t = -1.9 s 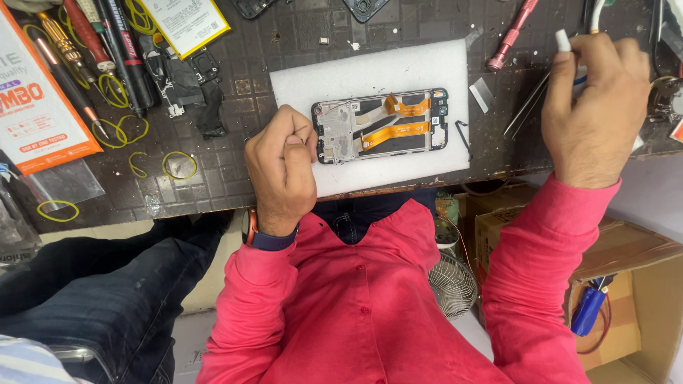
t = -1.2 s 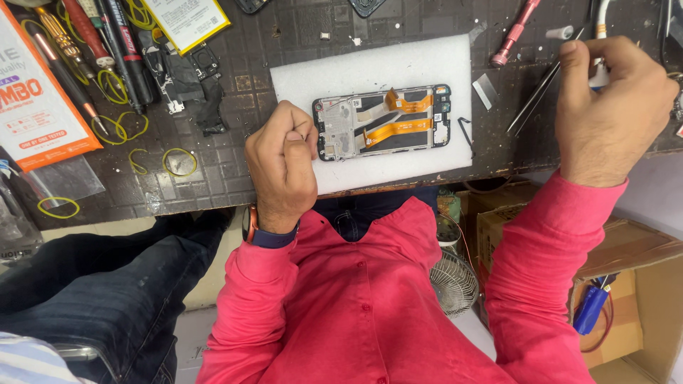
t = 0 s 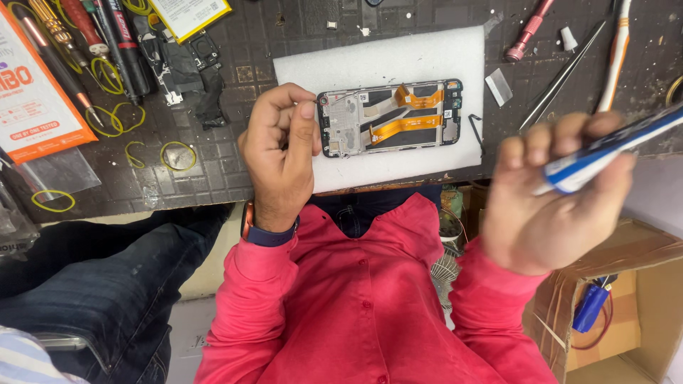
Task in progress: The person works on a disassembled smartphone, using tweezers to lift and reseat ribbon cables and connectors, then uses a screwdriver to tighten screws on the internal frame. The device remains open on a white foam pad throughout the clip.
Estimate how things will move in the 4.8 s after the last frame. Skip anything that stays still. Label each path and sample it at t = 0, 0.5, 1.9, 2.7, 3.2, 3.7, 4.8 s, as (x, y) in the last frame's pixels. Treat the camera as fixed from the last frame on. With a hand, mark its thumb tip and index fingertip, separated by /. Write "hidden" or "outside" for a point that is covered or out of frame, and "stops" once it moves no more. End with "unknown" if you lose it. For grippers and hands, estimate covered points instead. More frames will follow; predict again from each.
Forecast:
white and blue glue tube: (608, 149) (416, 174) (380, 141) (468, 138) (618, 59) (604, 33) (538, 23)
metal tweezers: (561, 79) (561, 79) (561, 79) (561, 79) (561, 79) (561, 79) (592, 97)
tiny black phone component: hidden (303, 106) (302, 106) (301, 103) (303, 104) (315, 103) (327, 114)
left hand: (308, 106)/(310, 99) (295, 108)/(296, 107) (291, 109)/(297, 108) (291, 108)/(294, 107) (296, 108)/(297, 110) (308, 105)/(304, 103) (318, 117)/(315, 113)
right hand: (606, 160)/(589, 148) (392, 171)/(426, 152) (365, 127)/(367, 116) (474, 132)/(465, 118) (660, 55)/(640, 62) (641, 60)/(651, 35) (644, 112)/(623, 93)

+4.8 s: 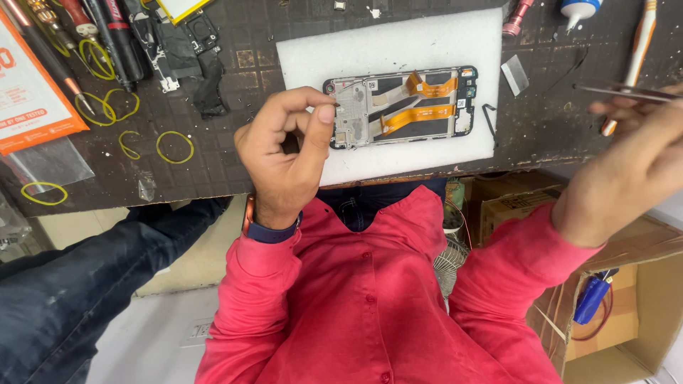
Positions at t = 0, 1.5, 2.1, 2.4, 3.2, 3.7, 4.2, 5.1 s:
metal tweezers: (635, 93) (441, 111) (432, 103) (434, 95) (493, 199) (497, 144) (433, 104) (388, 77)
tiny black phone component: (337, 105) (343, 112) (341, 114) (353, 120) (463, 257) (424, 179) (355, 138) (332, 125)
left hand: (328, 107)/(325, 103) (331, 112)/(328, 111) (332, 113)/(329, 111) (323, 117)/(330, 107) (301, 113)/(307, 96) (282, 119)/(299, 105) (261, 121)/(294, 108) (256, 119)/(291, 111)
right hand: (669, 110)/(648, 89) (417, 109)/(447, 93) (410, 101)/(434, 85) (428, 96)/(445, 85) (550, 198)/(574, 191) (497, 155)/(538, 134) (417, 109)/(440, 99) (372, 98)/(382, 81)

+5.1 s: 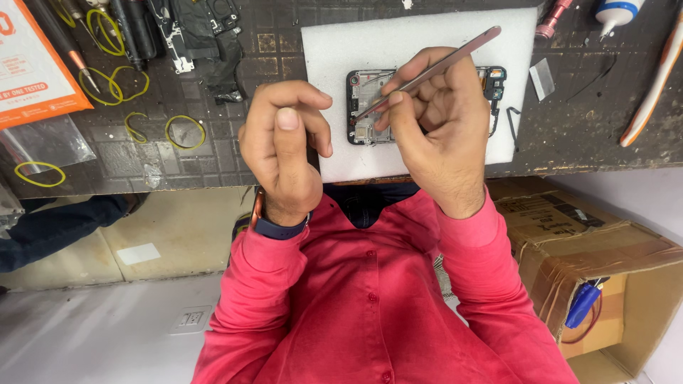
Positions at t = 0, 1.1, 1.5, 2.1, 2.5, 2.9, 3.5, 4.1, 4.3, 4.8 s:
metal tweezers: (429, 73) (425, 72) (426, 76) (438, 113) (427, 114) (421, 112) (423, 114) (428, 124) (429, 127) (421, 136)
left hand: (284, 108)/(317, 101) (332, 132)/(345, 102) (335, 135)/(347, 109) (333, 131)/(342, 109) (330, 131)/(342, 108) (330, 130)/(342, 107) (330, 129)/(341, 107) (342, 130)/(342, 108) (351, 130)/(343, 107) (350, 128)/(342, 110)
right hand: (398, 94)/(411, 76) (391, 94)/(407, 71) (394, 97)/(410, 73) (402, 112)/(429, 102) (393, 116)/(414, 103) (391, 114)/(413, 102) (389, 115)/(412, 102) (390, 120)/(412, 113) (391, 122)/(411, 116) (387, 128)/(408, 122)

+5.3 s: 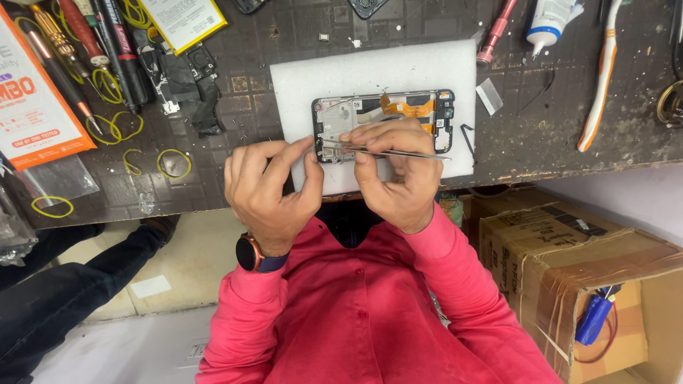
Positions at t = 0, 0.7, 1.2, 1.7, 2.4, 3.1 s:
metal tweezers: (388, 151) (523, 108) (515, 104) (534, 103) (110, 238) (47, 315)
thin silvery rectangular strip: (489, 96) (489, 96) (481, 103) (498, 99) (18, 303) hidden
right hand: (360, 151)/(376, 142) (485, 118)/(507, 108) (486, 118)/(505, 115) (499, 113)/(506, 117) (68, 320)/(75, 310) outside

